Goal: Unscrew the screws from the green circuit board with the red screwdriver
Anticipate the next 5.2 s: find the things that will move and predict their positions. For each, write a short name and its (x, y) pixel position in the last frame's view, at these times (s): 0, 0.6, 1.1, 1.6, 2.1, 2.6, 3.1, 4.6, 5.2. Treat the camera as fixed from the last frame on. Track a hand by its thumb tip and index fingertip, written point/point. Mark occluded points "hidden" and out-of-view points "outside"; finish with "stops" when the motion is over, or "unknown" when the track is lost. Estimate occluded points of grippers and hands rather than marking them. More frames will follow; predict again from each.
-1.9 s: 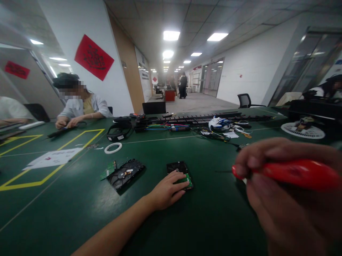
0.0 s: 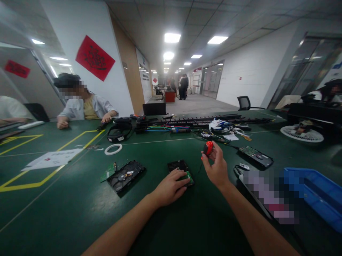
left hand: (185, 189)/(191, 181) (185, 189)/(191, 181) (185, 189)/(191, 181) (185, 189)/(191, 180) (185, 189)/(191, 180) (185, 188)/(190, 180) (188, 185)/(189, 178) (185, 203)/(191, 178) (187, 202)/(192, 180)

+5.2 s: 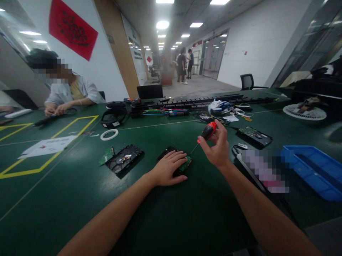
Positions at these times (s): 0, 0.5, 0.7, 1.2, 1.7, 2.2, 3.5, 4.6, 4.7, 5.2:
red and black screwdriver: (206, 133) (204, 134) (204, 134) (203, 134) (201, 133) (197, 136) (198, 134) stops
right hand: (200, 138)/(215, 120) (198, 140)/(211, 121) (198, 140)/(212, 121) (197, 140)/(210, 120) (197, 138)/(206, 118) (192, 141)/(198, 122) (194, 138)/(198, 121) (194, 140)/(202, 120) stops

